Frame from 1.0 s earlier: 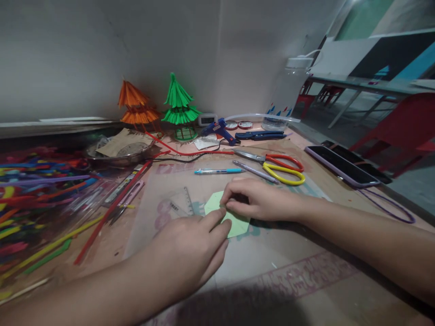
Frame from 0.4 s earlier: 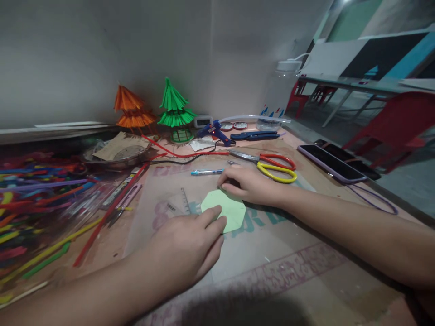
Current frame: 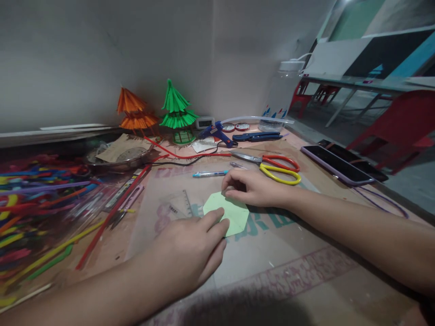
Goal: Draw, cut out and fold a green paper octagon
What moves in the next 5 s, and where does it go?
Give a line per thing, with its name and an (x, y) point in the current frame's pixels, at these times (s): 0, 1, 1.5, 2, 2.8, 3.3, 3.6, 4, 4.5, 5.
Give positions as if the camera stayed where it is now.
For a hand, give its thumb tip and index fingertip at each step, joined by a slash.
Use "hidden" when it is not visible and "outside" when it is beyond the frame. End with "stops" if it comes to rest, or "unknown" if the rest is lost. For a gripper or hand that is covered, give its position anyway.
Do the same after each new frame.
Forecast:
left hand: (221, 239)/(228, 229) (223, 240)/(228, 229) (221, 241)/(231, 231) (220, 242)/(230, 230) (221, 242)/(228, 231) (221, 242)/(228, 231) (220, 241)/(226, 229) (225, 240)/(226, 226) (222, 232)/(223, 219) (232, 233)/(221, 219)
right hand: (226, 192)/(224, 191) (229, 179)/(229, 179) (235, 191)/(234, 191) (234, 190)/(235, 190) (227, 207)/(226, 209) (226, 204)/(226, 207) (220, 196)/(219, 198) (228, 181)/(226, 181) (227, 187)/(228, 186) (222, 181)/(225, 179)

